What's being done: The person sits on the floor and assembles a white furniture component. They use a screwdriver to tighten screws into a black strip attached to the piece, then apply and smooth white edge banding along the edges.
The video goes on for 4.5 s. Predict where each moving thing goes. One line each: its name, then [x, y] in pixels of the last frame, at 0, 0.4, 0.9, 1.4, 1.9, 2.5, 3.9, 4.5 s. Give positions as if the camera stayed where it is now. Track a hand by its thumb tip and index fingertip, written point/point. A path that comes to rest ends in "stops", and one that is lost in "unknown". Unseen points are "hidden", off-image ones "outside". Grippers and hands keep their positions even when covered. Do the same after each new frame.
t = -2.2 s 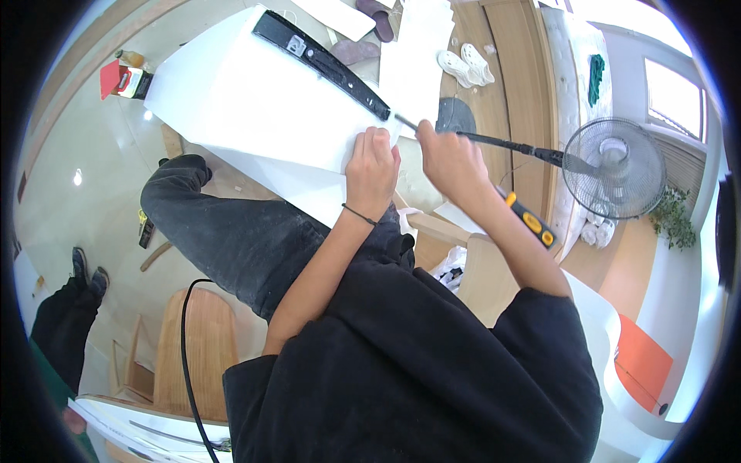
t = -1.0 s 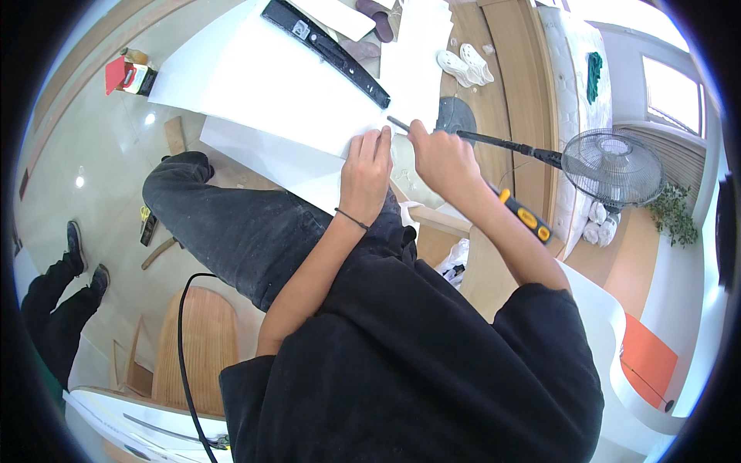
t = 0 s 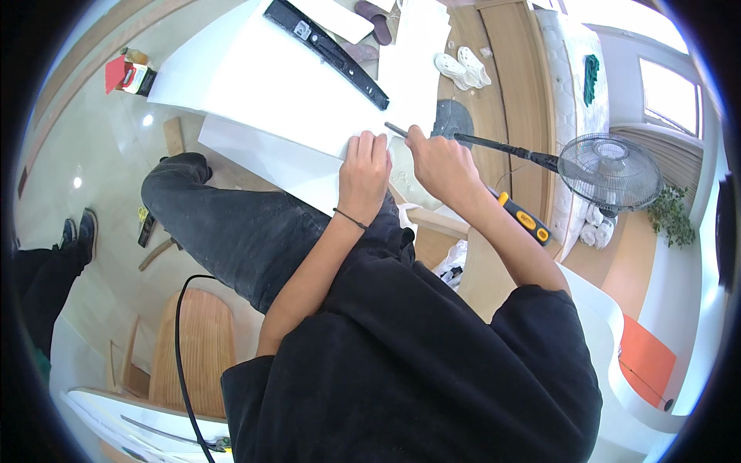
white drawer with black slide rail: [279, 98] [279, 102] [281, 105] [281, 104] [279, 100] [280, 99] [286, 132] [286, 132]
metal file with black and yellow handle: [467, 177] [472, 161] [471, 159] [469, 153] [470, 142] [477, 150] [475, 140] [473, 150]
left hand: [385, 157]/[384, 135] [386, 146]/[390, 110] [387, 151]/[395, 112] [385, 149]/[393, 113] [385, 147]/[393, 113] [385, 148]/[392, 113] [397, 132]/[397, 110] [396, 134]/[396, 112]
right hand: [413, 139]/[420, 136] [419, 122]/[427, 122] [420, 120]/[429, 119] [417, 116]/[424, 114] [419, 110]/[424, 106] [419, 106]/[426, 105] [423, 118]/[435, 119] [419, 119]/[432, 121]

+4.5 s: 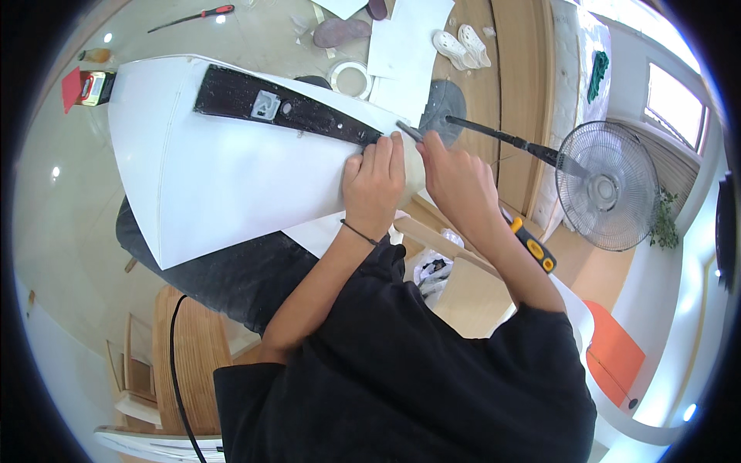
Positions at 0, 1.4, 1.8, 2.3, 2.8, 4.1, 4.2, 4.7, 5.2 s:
white drawer with black slide rail: [265, 157] [266, 147] [265, 143] [262, 142] [260, 138] [255, 130] [257, 130] [261, 124] [261, 120]
metal file with black and yellow handle: [475, 190] [472, 192] [466, 185] [458, 183] [468, 188] [467, 201] [469, 188] [470, 192] [463, 188]
left hand: [391, 158]/[393, 135] [391, 157]/[392, 132] [393, 154]/[392, 133] [388, 151]/[390, 131] [390, 152]/[391, 129] [385, 160]/[380, 148] stops

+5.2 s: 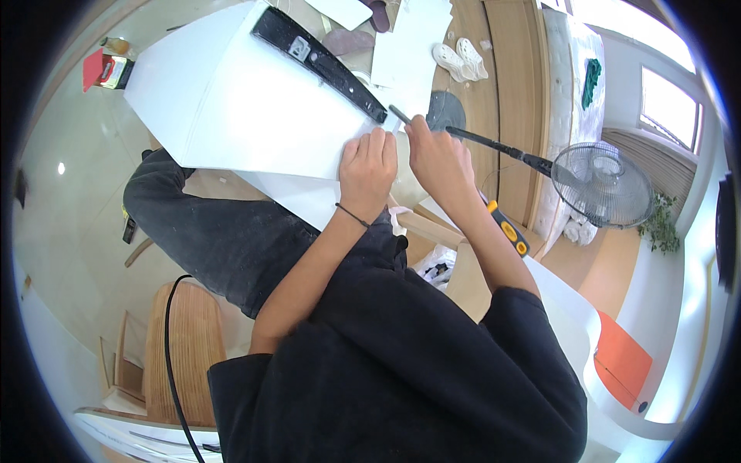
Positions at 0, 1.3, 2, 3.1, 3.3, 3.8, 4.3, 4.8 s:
white drawer with black slide rail: [273, 108] [281, 127] [268, 132] [272, 115] [274, 115] [270, 109] [267, 113] [274, 111]
metal file with black and yellow handle: [461, 174] [428, 204] [430, 209] [439, 162] [441, 161] [450, 153] [441, 149] [422, 179]
left hand: [388, 148]/[385, 139] [389, 103]/[379, 107] [375, 90]/[372, 88] [390, 119]/[395, 93] [390, 119]/[395, 96] [391, 121]/[392, 112] [390, 90]/[387, 88] [379, 81]/[388, 78]
right hand: [409, 138]/[422, 140] [434, 143]/[416, 158] [434, 151]/[419, 168] [406, 106]/[400, 113] [406, 107]/[401, 111] [407, 102]/[403, 106] [422, 89]/[411, 96] [428, 117]/[415, 121]

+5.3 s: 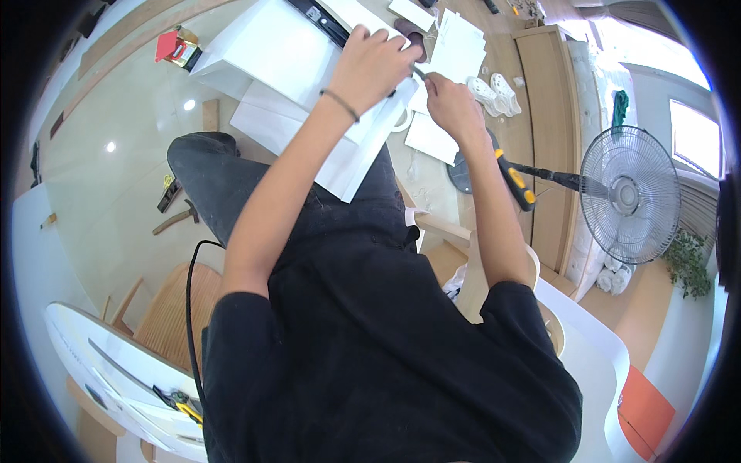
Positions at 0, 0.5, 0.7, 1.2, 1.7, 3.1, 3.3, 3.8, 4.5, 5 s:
white drawer with black slide rail: [310, 86] [299, 82] [298, 81] [298, 99] [301, 104] [304, 105] stops
metal file with black and yellow handle: [477, 133] [486, 127] [484, 131] [494, 148] [437, 226] [444, 199] [447, 200] [452, 204] [450, 195] [449, 192]
left hand: [406, 64]/[408, 57] [380, 169]/[374, 160] [375, 171]/[371, 163] [325, 194]/[327, 183] [347, 199]/[337, 184] [365, 175]/[333, 185] stops
right hand: [431, 85]/[432, 85] [431, 90]/[435, 90] [429, 91]/[434, 90] [450, 87]/[456, 87] [401, 179]/[402, 170] [394, 178]/[397, 163] [394, 172]/[400, 164] [395, 169]/[403, 163] stops

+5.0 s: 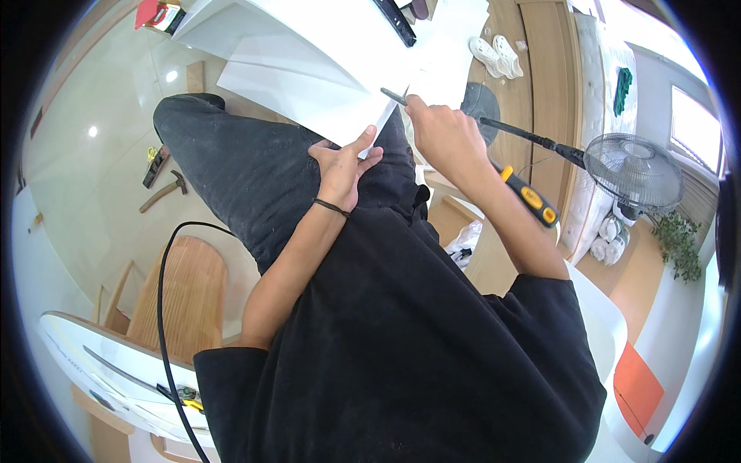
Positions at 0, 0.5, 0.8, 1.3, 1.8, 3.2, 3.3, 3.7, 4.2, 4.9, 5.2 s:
white drawer with black slide rail: [311, 49] [313, 46] [313, 44] [311, 44] [310, 44] [322, 33] [324, 31] [320, 33] [309, 44] [304, 37] [301, 34]
metal file with black and yellow handle: [471, 149] [471, 149] [468, 157] [462, 166] [459, 172] [451, 167] [452, 164] [453, 159] [431, 135] [445, 126] [459, 117]
left hand: [375, 126]/[338, 138] [373, 124]/[344, 138] [370, 125]/[350, 135] [369, 125]/[356, 134] [370, 125]/[355, 133] [376, 101]/[371, 103] [367, 85]/[362, 89] [388, 87]/[382, 90] [313, 121]/[309, 137] [388, 122]/[378, 108] [402, 111]/[396, 101]
right hand: [415, 118]/[417, 113] [413, 114]/[419, 110] [411, 123]/[416, 116] [403, 129]/[411, 123] [403, 135]/[407, 128] [434, 108]/[424, 111] [434, 107]/[423, 111] [436, 104]/[424, 111] [405, 88]/[410, 86] [415, 95]/[416, 103] [443, 80]/[438, 94]

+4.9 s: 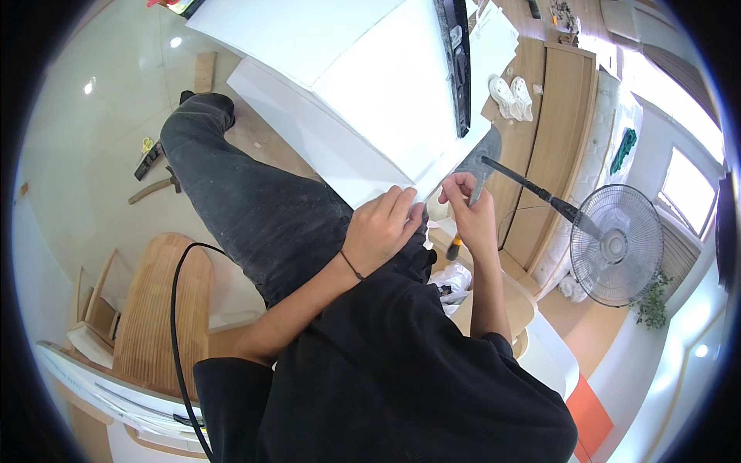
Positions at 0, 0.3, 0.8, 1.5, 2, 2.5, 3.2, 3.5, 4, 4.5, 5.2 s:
white drawer with black slide rail: [347, 83] [346, 80] [364, 87] [362, 96] [378, 105] [366, 87] [361, 88] [355, 81] [344, 79] stops
metal file with black and yellow handle: [467, 218] [484, 222] [465, 218] [445, 203] [445, 201] [440, 185] [484, 209] [500, 216] [511, 218] [506, 216] [500, 217]
left hand: [418, 207]/[413, 193] [433, 198]/[430, 188] [419, 191]/[414, 187] [357, 168]/[345, 171] [429, 176]/[428, 167] [419, 148]/[412, 146] [430, 164]/[445, 142] [428, 176]/[445, 156] stops
right hand: [447, 180]/[445, 186] [479, 179]/[471, 192] [452, 184]/[448, 180] [432, 169]/[428, 162] [440, 165]/[436, 159] [436, 144]/[435, 138] [475, 156]/[476, 146] [469, 166]/[473, 161] [472, 171]/[475, 165] [470, 175]/[472, 163] [464, 172]/[466, 158]

